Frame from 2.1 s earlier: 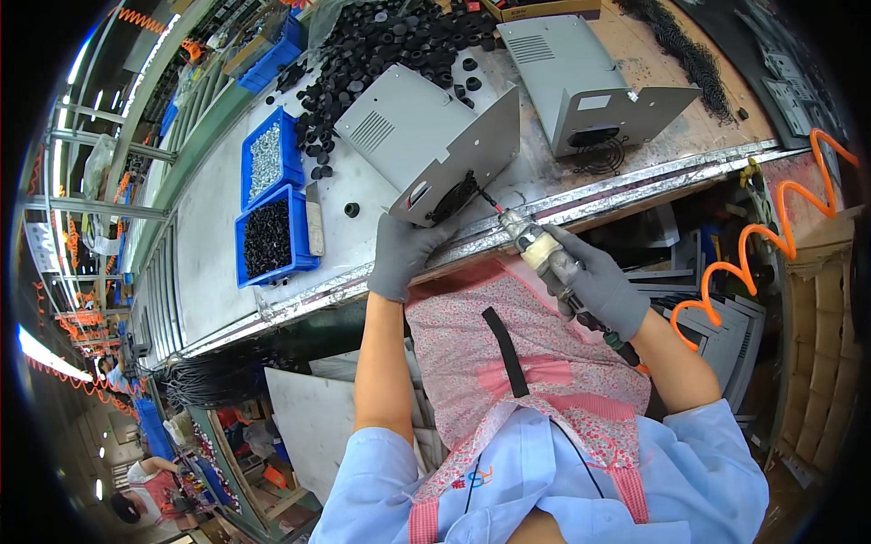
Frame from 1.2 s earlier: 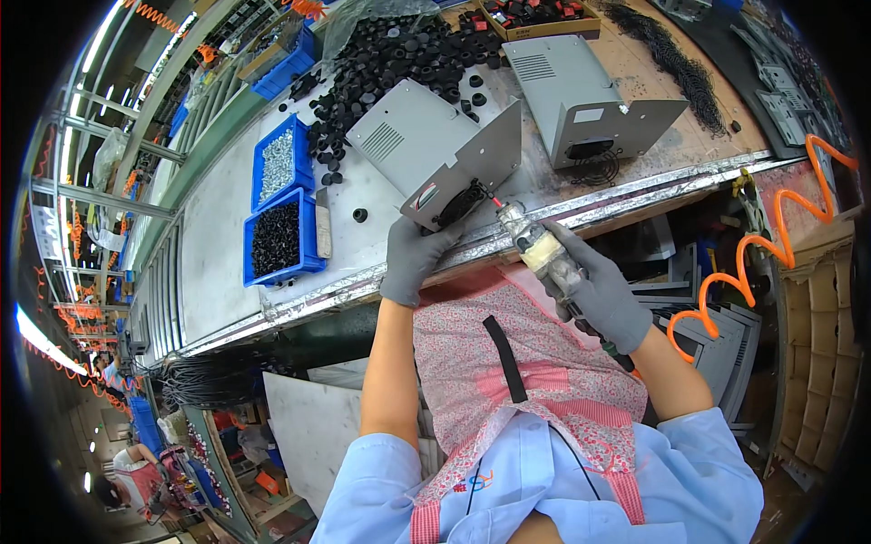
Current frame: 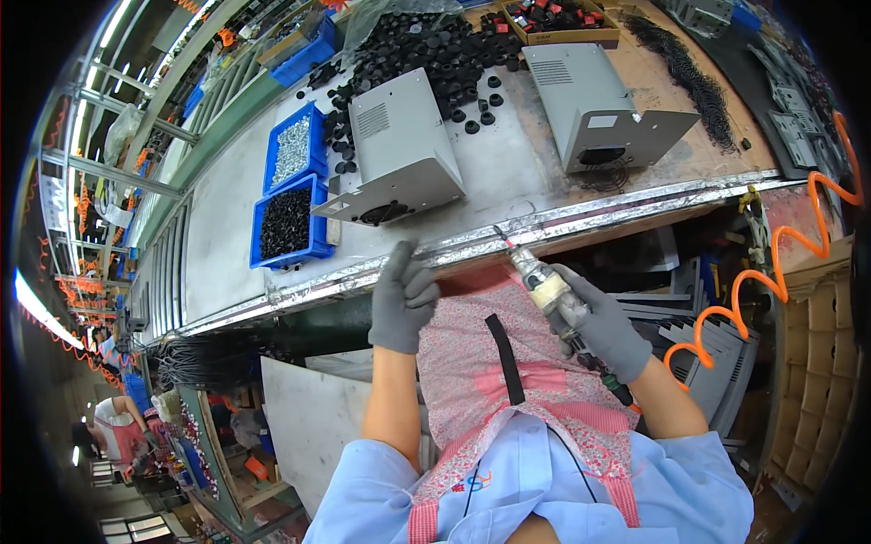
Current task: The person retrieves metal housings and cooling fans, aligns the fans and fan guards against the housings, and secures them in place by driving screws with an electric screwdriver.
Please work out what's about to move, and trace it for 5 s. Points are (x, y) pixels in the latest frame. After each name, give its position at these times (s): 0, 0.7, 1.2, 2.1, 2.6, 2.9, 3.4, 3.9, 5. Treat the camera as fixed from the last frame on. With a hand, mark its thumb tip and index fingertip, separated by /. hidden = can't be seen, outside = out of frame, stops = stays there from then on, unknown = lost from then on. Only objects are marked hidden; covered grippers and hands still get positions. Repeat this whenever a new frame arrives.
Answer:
gray metal housing with fan: (596, 109) (596, 109) (596, 109) (596, 109) (596, 109) (596, 109) (596, 109) (596, 109) (588, 142)
power screwdriver with orange coiled hose: (557, 302) (553, 313) (555, 311) (553, 313) (590, 296) (646, 263) (648, 256) (649, 254) (670, 285)
black wire fan guard: (602, 178) (602, 178) (602, 178) (602, 178) (602, 178) (602, 178) (611, 175) (607, 168) (613, 198)
left hand: (394, 247)/(412, 234) (457, 242)/(479, 232) (457, 233)/(471, 219) (476, 230)/(478, 208) (496, 204)/(516, 198) (538, 201)/(538, 201) (592, 188)/(576, 180) (587, 186)/(584, 177) (612, 170)/(613, 175)
right hand: (561, 299)/(551, 270) (555, 327)/(551, 276) (557, 327)/(552, 277) (554, 328)/(553, 278) (593, 308)/(593, 261) (651, 268)/(653, 236) (651, 260)/(654, 229) (652, 262)/(655, 226) (673, 290)/(675, 255)

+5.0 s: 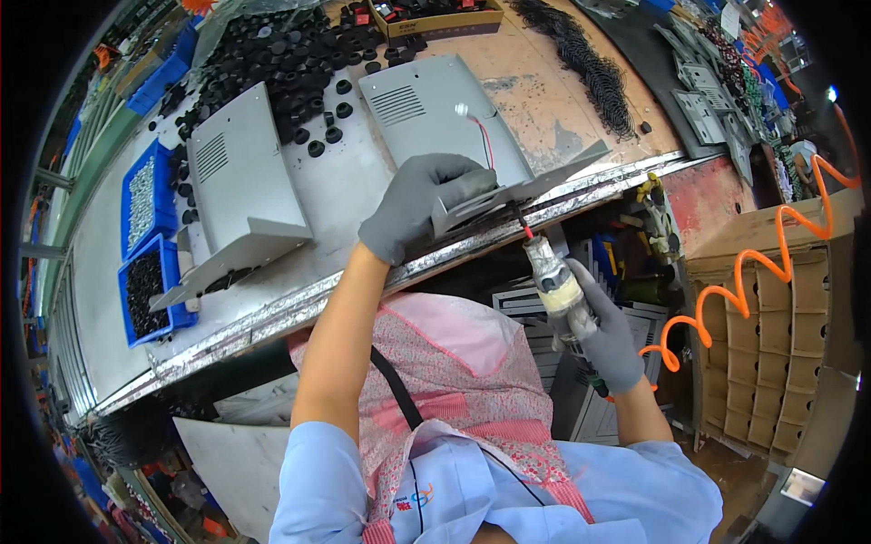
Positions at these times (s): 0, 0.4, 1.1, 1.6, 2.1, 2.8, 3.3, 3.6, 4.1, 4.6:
gray metal housing with fan: (456, 150) (471, 159) (474, 156) (467, 149) stops
power screwdriver with orange coiled hose: (565, 302) (569, 312) (561, 310) (557, 314) (554, 313) (528, 324) (474, 354) (473, 353) (490, 349) (502, 348)
black wire fan guard: (487, 222) (489, 219) (493, 214) (470, 212) (461, 206) (476, 212) (476, 212) (476, 212) (476, 212) (462, 211)
left hand: (486, 184)/(487, 186) (500, 200)/(502, 204) (478, 192)/(484, 179) (443, 187)/(445, 168) (431, 188)/(443, 168) (350, 228)/(361, 206) (356, 252)/(388, 266) (361, 244)/(397, 262) (405, 252)/(406, 239) (453, 250)/(462, 190)
right hand: (569, 310)/(567, 265) (573, 331)/(585, 282) (599, 301)/(559, 269) (601, 301)/(537, 280) (596, 299)/(538, 274) (543, 320)/(524, 285) (487, 372)/(471, 315) (484, 370)/(467, 316) (501, 369)/(487, 306) (508, 365)/(500, 306)

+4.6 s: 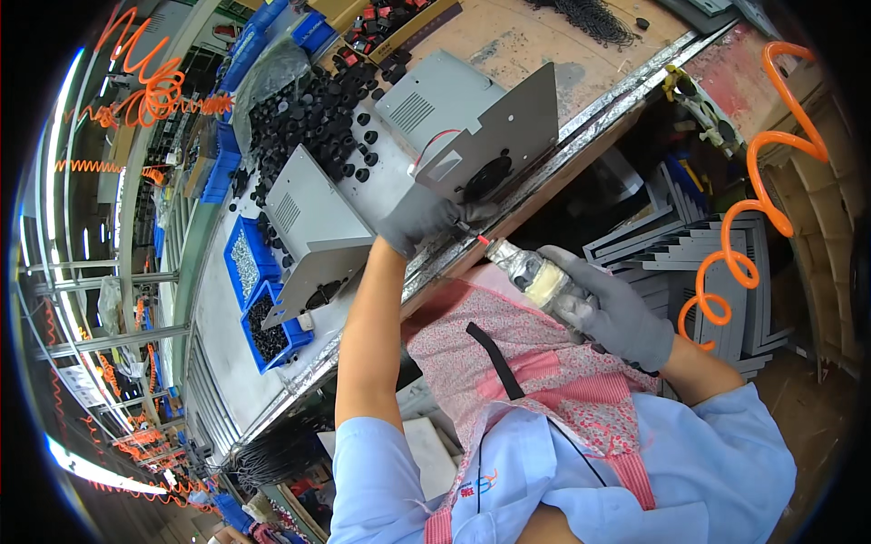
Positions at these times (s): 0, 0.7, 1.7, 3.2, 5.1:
power screwdriver with orange coiled hose: (554, 290) (553, 280) (541, 296) (533, 304) (554, 292)
left hand: (498, 214)/(488, 160) (489, 204)/(477, 178) (419, 237)/(436, 219) (419, 236)/(441, 219) (411, 214)/(431, 201)
right hand: (561, 305)/(545, 250) (557, 273)/(549, 242) (552, 304)/(535, 255) (541, 316)/(523, 265) (554, 292)/(547, 252)

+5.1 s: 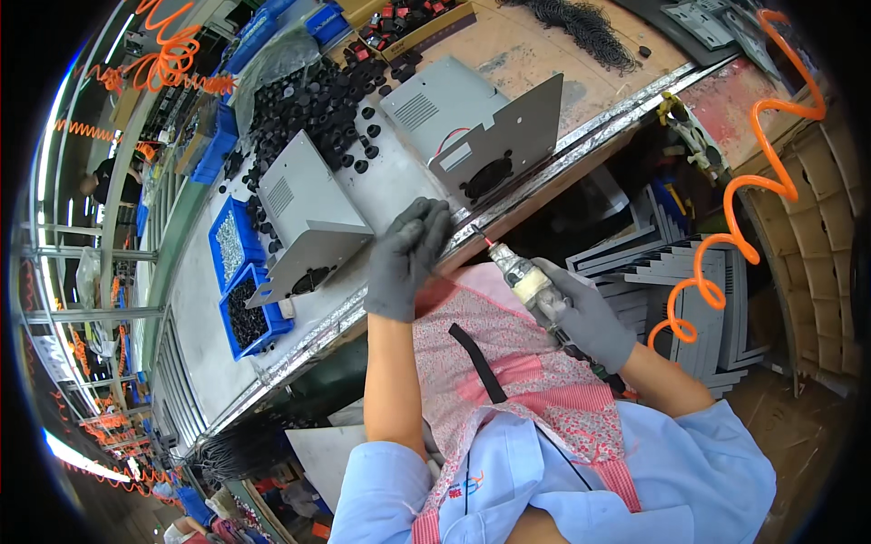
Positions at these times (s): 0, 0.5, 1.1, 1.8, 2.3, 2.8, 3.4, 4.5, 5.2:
power screwdriver with orange coiled hose: (540, 295) (523, 302) (522, 298) (524, 303) (569, 266) (567, 243) (541, 243) (500, 282) (437, 321)
left hand: (406, 210)/(426, 200) (418, 234)/(441, 219) (438, 229)/(449, 230) (437, 223)/(451, 237) (442, 210)/(449, 210) (494, 201)/(481, 176) (496, 201)/(483, 180) (501, 199)/(488, 178) (503, 196)/(492, 172)
right hand: (541, 294)/(536, 256) (528, 308)/(519, 262) (527, 310)/(519, 263) (530, 318)/(522, 267) (573, 283)/(567, 242) (589, 248)/(574, 231) (590, 245)/(577, 228) (605, 237)/(597, 205) (633, 198)/(597, 228)

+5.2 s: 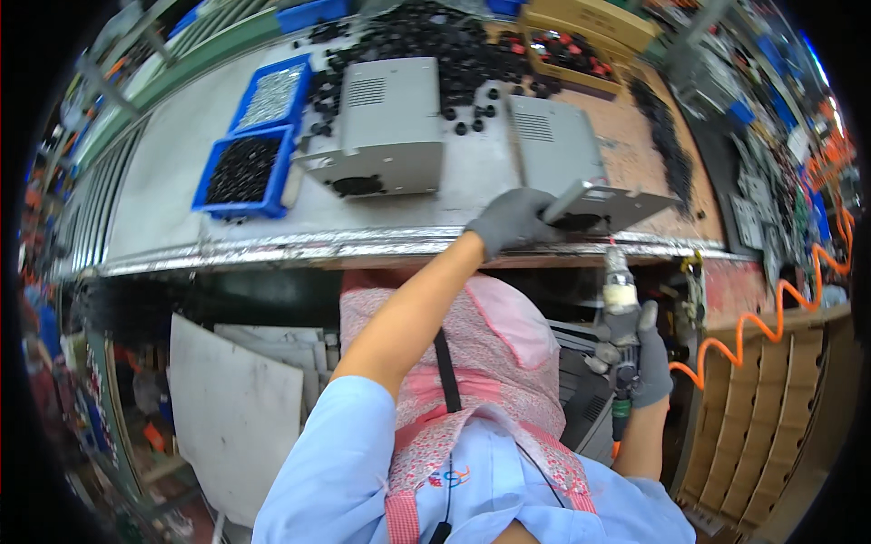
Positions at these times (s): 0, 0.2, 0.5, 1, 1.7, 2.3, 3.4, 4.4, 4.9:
gray metal housing with fan: (574, 174) (572, 173) (572, 173) (572, 173) (572, 173) (531, 175) (517, 172) (528, 162) (521, 158)
power screwdriver with orange coiled hose: (621, 307) (617, 319) (623, 317) (629, 330) (728, 281) (721, 235) (721, 245) stops
black wire fan guard: (577, 222) (557, 223) stops
red and black rocker switch: hidden hidden hidden hidden hidden hidden hidden (530, 213) (538, 193)
left hand: (556, 239)/(556, 216) (526, 233)/(521, 212) (241, 194)/(256, 170) (199, 197)/(215, 171) (535, 238)/(533, 196) (510, 244)/(503, 214) (499, 252)/(502, 220) (536, 235)/(533, 177) (542, 208)/(522, 157)
right hand: (659, 303)/(617, 308) (648, 309)/(621, 296) (642, 311)/(634, 289) (625, 341)/(633, 317) (707, 278)/(708, 272) (697, 260)/(701, 239) (575, 68)/(562, 48) (543, 236)/(545, 198) (555, 205)/(570, 179)

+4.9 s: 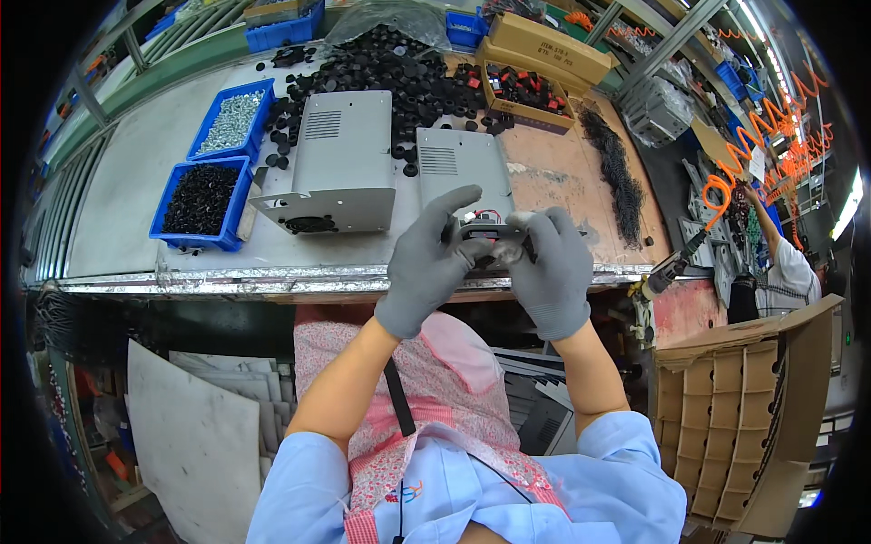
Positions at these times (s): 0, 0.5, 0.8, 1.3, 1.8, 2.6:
gray metal housing with fan: (339, 167) (339, 167) (339, 167) (339, 167) (340, 156) (343, 149)
red and black rocker switch: (483, 237) (479, 238) (463, 262) stops
red and black rocker switch: hidden hidden hidden (375, 262) (278, 218) (286, 208)
left hand: (488, 247)/(470, 196) (471, 243)/(463, 201) (430, 295)/(457, 282) (363, 291)/(352, 263) (269, 228)/(279, 181) (281, 200)/(281, 165)
right hand: (501, 244)/(516, 220) (490, 247)/(509, 217) (431, 319)/(461, 228) (369, 277)/(377, 245) (295, 230)/(281, 204) (286, 207)/(293, 175)

